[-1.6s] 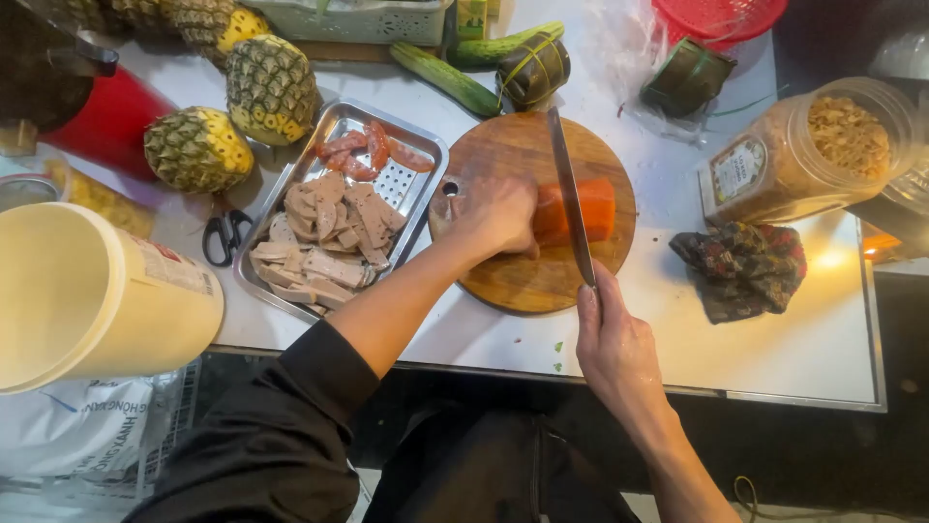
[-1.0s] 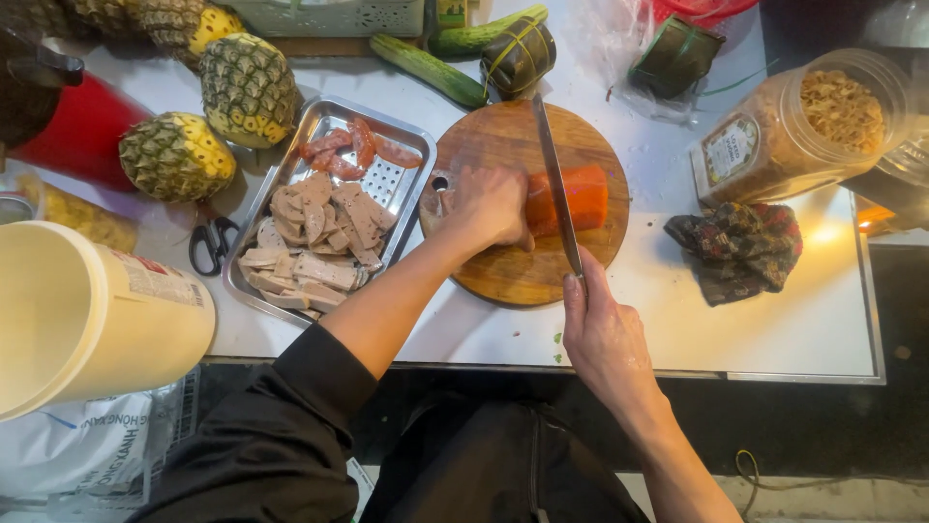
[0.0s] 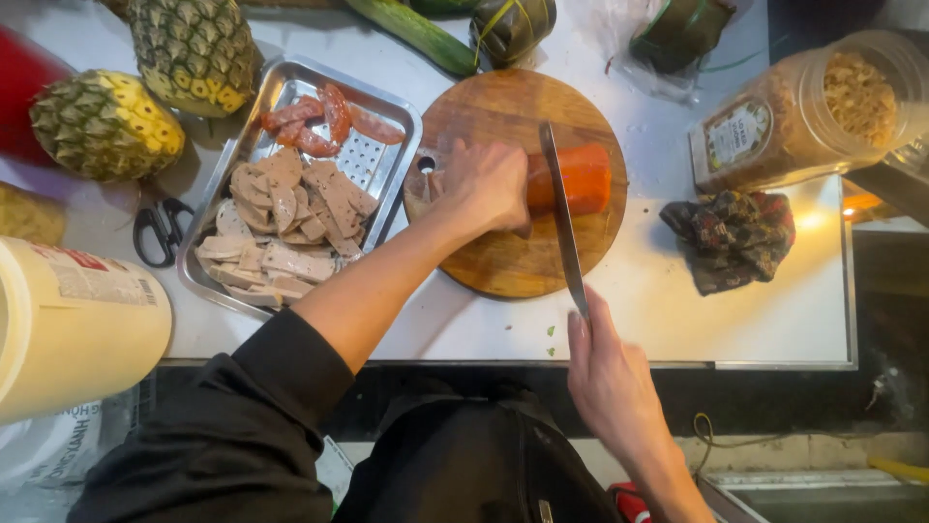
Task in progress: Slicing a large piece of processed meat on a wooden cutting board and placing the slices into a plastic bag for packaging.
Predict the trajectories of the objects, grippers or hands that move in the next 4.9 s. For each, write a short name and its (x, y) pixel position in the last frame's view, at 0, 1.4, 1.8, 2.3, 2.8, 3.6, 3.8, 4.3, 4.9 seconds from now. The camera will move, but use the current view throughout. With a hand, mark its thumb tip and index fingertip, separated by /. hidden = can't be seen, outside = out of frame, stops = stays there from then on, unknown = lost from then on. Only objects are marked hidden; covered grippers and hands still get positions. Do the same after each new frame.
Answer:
long knife with wooden handle: (568, 240) (568, 252) (531, 186) (503, 192) (507, 211) (489, 175) (512, 226) (520, 243) (520, 217)
orange processed meat roll: (549, 183) (545, 171) (497, 180) (494, 178) (493, 179) (492, 174) (490, 173) (492, 173) (477, 179)
left hand: (506, 212)/(508, 200) (540, 233)/(513, 149) (487, 229)/(465, 163) (484, 216)/(466, 163) (492, 234)/(465, 190) (465, 212)/(461, 171) (468, 212)/(464, 169) (471, 217)/(463, 189) (479, 228)/(465, 181)
right hand: (574, 318)/(570, 295) (565, 295)/(562, 281) (536, 287)/(553, 230) (530, 271)/(523, 241) (536, 300)/(534, 263) (521, 249)/(512, 228) (542, 301)/(537, 280) (537, 313)/(540, 288) (546, 290)/(538, 260)

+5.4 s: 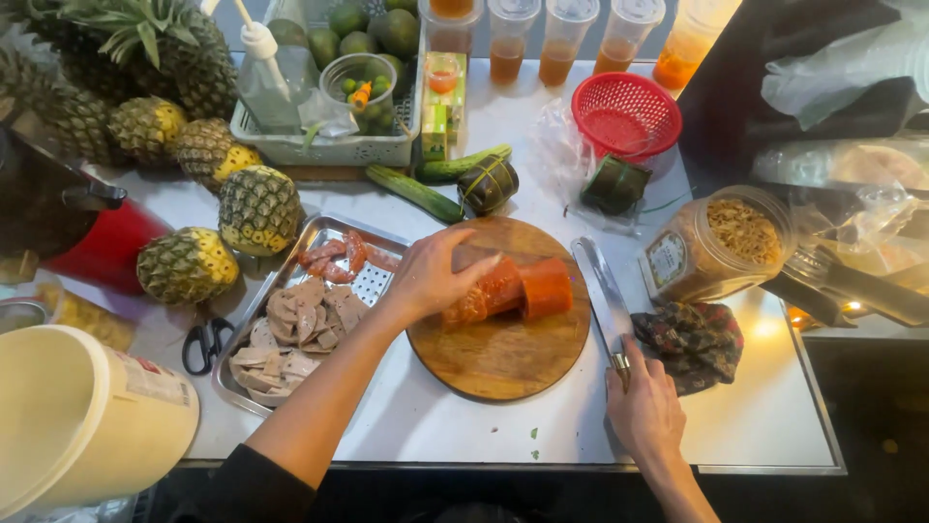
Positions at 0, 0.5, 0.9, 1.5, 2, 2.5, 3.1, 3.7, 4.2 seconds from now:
long knife with wooden handle: (610, 317) (622, 378) stops
clear plastic bag: (568, 160) (568, 160) (568, 160) (579, 172) (518, 140) (521, 205) (629, 316) (764, 403) (499, 459)
cut banana-leaf pork roll: (615, 186) (615, 186) (595, 183) (629, 216) (597, 190) (616, 198) stops
left hand: (496, 259)/(473, 232) (537, 253)/(543, 238) (528, 258)/(530, 216) (580, 152)/(562, 161) (479, 142)/(470, 103) (634, 297)/(617, 217) (547, 259)/(536, 215) (657, 380)/(705, 354) (412, 508)/(375, 501)
right hand: (612, 371)/(628, 336) (591, 241)/(611, 201) (606, 181)/(613, 161) (587, 219)/(658, 187) (583, 209)/(617, 162) (477, 223)/(473, 217) (728, 340)/(702, 312) (871, 367)/(792, 355) (572, 378)/(574, 344)

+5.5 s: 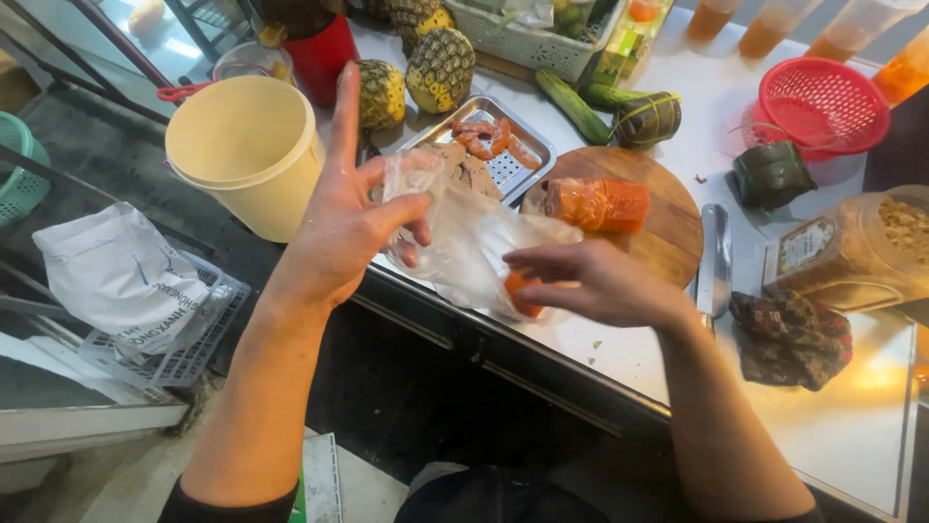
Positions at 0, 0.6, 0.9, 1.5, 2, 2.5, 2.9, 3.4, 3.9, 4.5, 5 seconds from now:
smooth orange meat chunk: (524, 292) (519, 282) (508, 271) (526, 260) (506, 245) (518, 244) (514, 241) (508, 239) (495, 249) (509, 274) (777, 499)
mottled orange meat chunk: (624, 205) (645, 183) (476, 250) (461, 255) (456, 243) (454, 250) (455, 253) (456, 257) (448, 261) (451, 298) (680, 404)
clear plastic bag: (479, 247) (504, 251) (489, 242) (544, 248) (501, 224) (506, 246) (488, 193) (505, 216) (498, 219) (459, 259) (782, 430)
cut banana-leaf pork roll: (771, 174) (771, 174) (771, 174) (771, 174) (771, 174) (762, 166) (517, 256) (482, 199) (465, 209) (488, 240) (849, 443)
banana-leaf roll tied with yellow string: (646, 119) (646, 119) (646, 119) (646, 119) (646, 119) (646, 119) (646, 119) (637, 122) (631, 114) (427, 251) (719, 337)
left hand: (434, 200)/(353, 65) (461, 229)/(425, 96) (477, 222)/(420, 67) (592, 150)/outside (438, 205)/(414, 59) (415, 237)/(424, 260) (472, 183)/(464, 176) (442, 204)/(456, 196) (419, 198)/(450, 200) (378, 186)/(387, 214) outside
right hand: (525, 297)/(506, 262) (615, 210)/(642, 164) (471, 279)/(469, 216) (696, 251)/(725, 209) (693, 198)/(696, 190) (732, 168)/(789, 169) (526, 302)/(503, 233) (655, 134)/(644, 79) (620, 146)/(640, 73) (582, 289)/(599, 264) outside

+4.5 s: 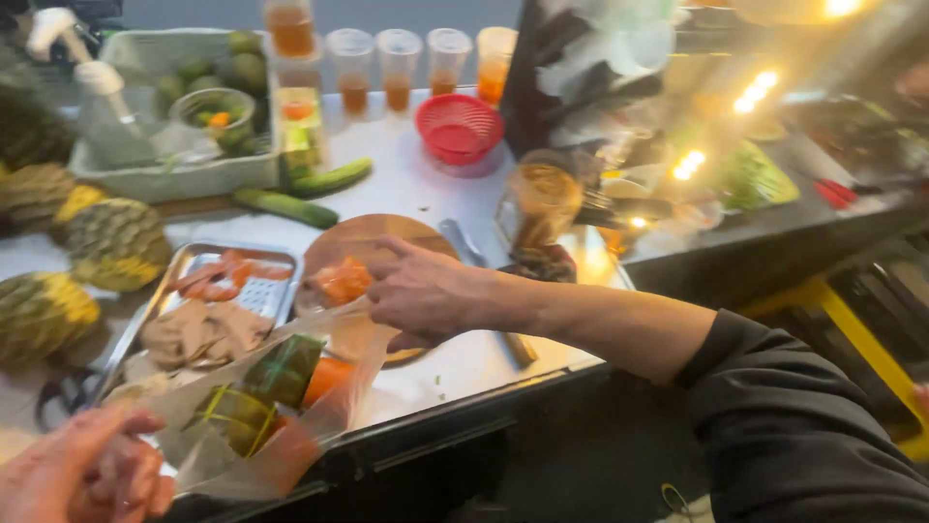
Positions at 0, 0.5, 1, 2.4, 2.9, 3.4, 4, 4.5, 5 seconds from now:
smooth orange meat chunk: (328, 382) (580, 397) (634, 316) (620, 284) (593, 314) (573, 310) (578, 326) (571, 335) hidden
mottled orange meat chunk: (287, 447) (498, 386) hidden hidden hidden (597, 276) hidden hidden (594, 275)
clear plastic bag: (269, 407) (551, 354) (667, 307) (626, 310) (620, 321) (608, 315) (605, 336) (604, 339) (609, 328)
cut banana-leaf pork roll: (286, 369) (589, 337) (697, 329) (605, 321) (627, 336) (615, 341) (606, 349) stops
banana-leaf roll tied with yellow string: (232, 421) (513, 321) hidden (657, 307) (649, 302) (642, 297) hidden hidden (638, 290)
left hand: (120, 405)/(153, 425) (582, 180)/(572, 220) (703, 206)/(685, 218) (619, 262)/(606, 269) (660, 249)/(632, 264) (582, 248)/(579, 254) (647, 261)/(640, 267) (661, 271)/(628, 274) (604, 300)/(609, 286)
right hand: (396, 348)/(395, 319) (659, 330)/(619, 270) (662, 253)/(698, 256) (630, 251)/(622, 224) (674, 260)/(667, 272) (693, 310)/(686, 320) (620, 297)/(605, 293) (608, 306)/(619, 321) (618, 295)/(625, 302)

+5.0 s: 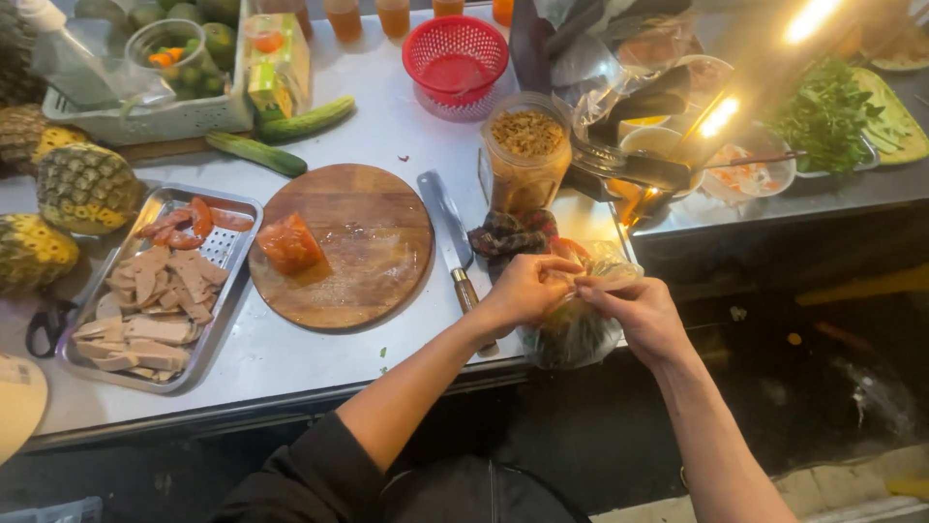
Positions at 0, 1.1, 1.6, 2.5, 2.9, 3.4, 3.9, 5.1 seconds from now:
long knife with wooden handle: (454, 251) (454, 251) (454, 251) (439, 245) (399, 214) (342, 226) (334, 230) (333, 227)
orange processed meat roll: (290, 244) (290, 244) (290, 244) (297, 239) (341, 242) (333, 244) (339, 244) (350, 242)
smooth orange meat chunk: hidden (533, 307) (568, 302) (556, 291) stops
clear plastic bag: (573, 320) (573, 322) (596, 314) (597, 283) stops
cut banana-leaf pork roll: (566, 338) (574, 347) (598, 331) (590, 320) stops
banana-leaf roll tied with yellow string: (615, 279) hidden hidden (630, 249) stops
left hand: (572, 286)/(583, 269) (580, 285)/(590, 289) (601, 271)/(613, 264) (311, 266)/(284, 218) (352, 276)/(339, 218) (354, 268)/(335, 228) (353, 272)/(339, 234) (356, 273)/(344, 239)
right hand: (576, 287)/(583, 296) (595, 282)/(592, 277) (665, 248)/(641, 261) (456, 316)/(464, 259) (408, 301)/(421, 248) (367, 284)/(374, 275) (356, 288)/(363, 279) (356, 282)/(359, 279)

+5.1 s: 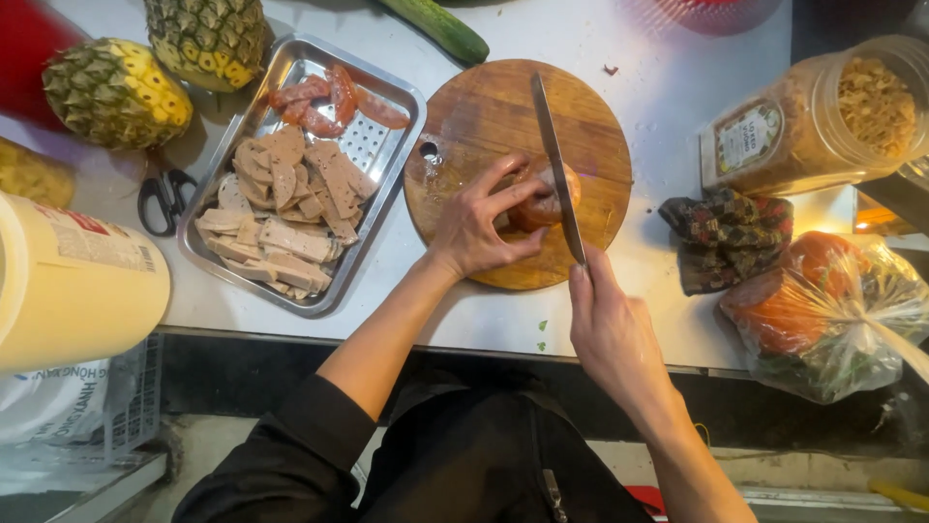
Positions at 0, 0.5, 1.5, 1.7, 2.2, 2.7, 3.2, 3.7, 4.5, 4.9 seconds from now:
long knife with wooden handle: (562, 189) (565, 205) (574, 239) (579, 226) (558, 205) (559, 204) (567, 229) (542, 173) (560, 207) (549, 185)
orange processed meat roll: (544, 195) (548, 192) (554, 191) (554, 193) (534, 211) (533, 209) (534, 210) (538, 194) (542, 180) (542, 170)
right hand: (576, 271)/(563, 256) (577, 283)/(572, 269) (578, 298)/(573, 282) (597, 290)/(584, 275) (581, 285)/(568, 261) (582, 284)/(571, 259) (586, 315)/(585, 284) (562, 251)/(563, 226) (593, 282)/(587, 263) (585, 257)/(579, 239)

